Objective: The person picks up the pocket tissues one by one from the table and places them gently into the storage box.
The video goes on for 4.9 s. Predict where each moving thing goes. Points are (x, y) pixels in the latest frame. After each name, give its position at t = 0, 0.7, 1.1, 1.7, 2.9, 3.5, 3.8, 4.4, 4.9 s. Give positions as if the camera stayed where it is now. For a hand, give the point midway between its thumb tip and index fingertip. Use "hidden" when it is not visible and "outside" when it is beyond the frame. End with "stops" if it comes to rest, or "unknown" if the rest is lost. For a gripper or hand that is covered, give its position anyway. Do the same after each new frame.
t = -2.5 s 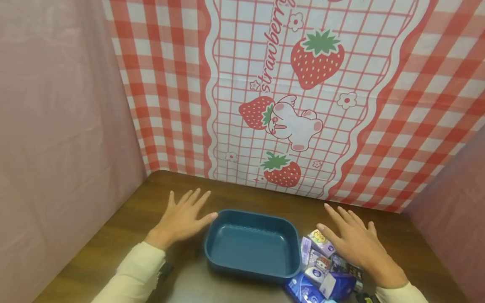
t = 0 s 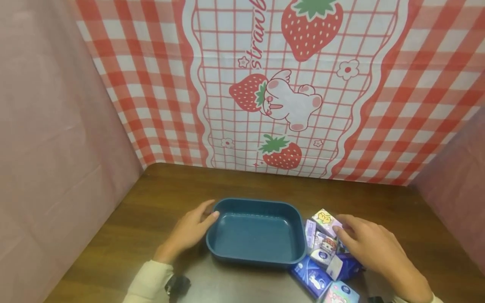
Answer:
right hand: (336, 223) (338, 232) (336, 236) (336, 248) (336, 257) (336, 261) (337, 262) (340, 259) (345, 256)

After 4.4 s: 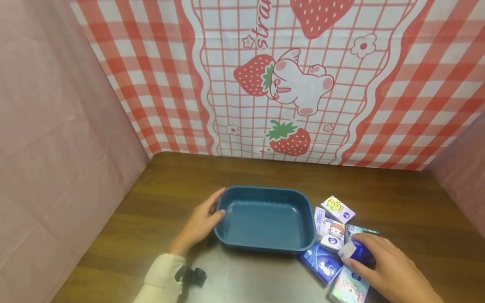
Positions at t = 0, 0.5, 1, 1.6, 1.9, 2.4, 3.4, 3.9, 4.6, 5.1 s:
dark blue tissue pack: (358, 252) (359, 248) (359, 248) (360, 251) (359, 250) (356, 249) (351, 249) (346, 248) (339, 245) (332, 240)
right hand: (350, 249) (355, 245) (360, 242) (370, 241) (372, 240) (371, 238) (367, 237) (363, 237) (356, 231) (348, 225)

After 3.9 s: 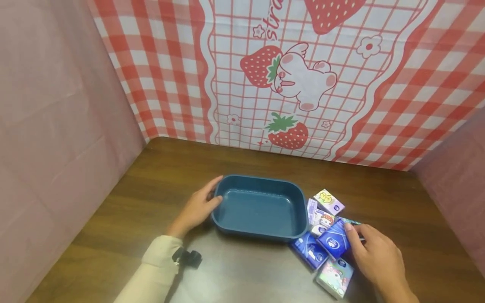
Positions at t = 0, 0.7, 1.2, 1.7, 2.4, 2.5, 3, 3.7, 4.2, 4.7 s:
dark blue tissue pack: (336, 238) (331, 235) (325, 230) (324, 228) (316, 224) (314, 223) (309, 221) (301, 213) (293, 213) (290, 209)
right hand: (352, 228) (346, 223) (339, 217) (340, 215) (334, 214) (332, 214) (324, 208) (318, 202) (312, 201) (309, 200)

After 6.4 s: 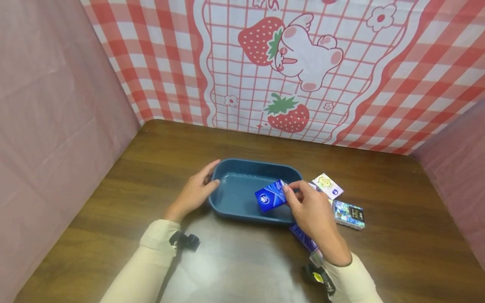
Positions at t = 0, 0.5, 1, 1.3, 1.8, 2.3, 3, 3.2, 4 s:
dark blue tissue pack: (271, 196) (264, 198) (258, 200) (255, 201) (251, 202) (248, 201) (244, 206) stops
right hand: (289, 188) (281, 191) (275, 192) (271, 194) (266, 197) (265, 200) stops

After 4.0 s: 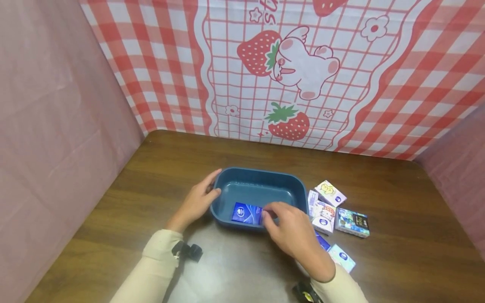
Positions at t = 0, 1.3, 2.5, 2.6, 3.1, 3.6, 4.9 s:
right hand: (266, 211) (285, 209) (313, 206) (314, 206) (324, 206) (328, 208) (340, 211)

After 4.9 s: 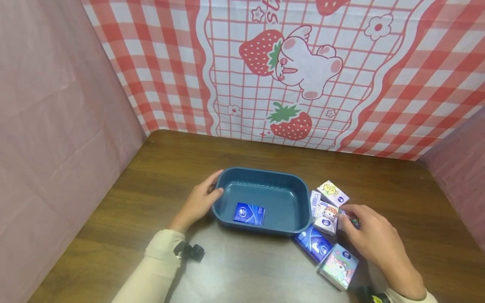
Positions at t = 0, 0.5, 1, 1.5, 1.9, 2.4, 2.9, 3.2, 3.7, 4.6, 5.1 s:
right hand: (343, 212) (347, 214) (347, 218) (345, 219) (345, 219) (347, 218) (347, 219) (346, 219) (348, 218) (353, 214) (354, 209)

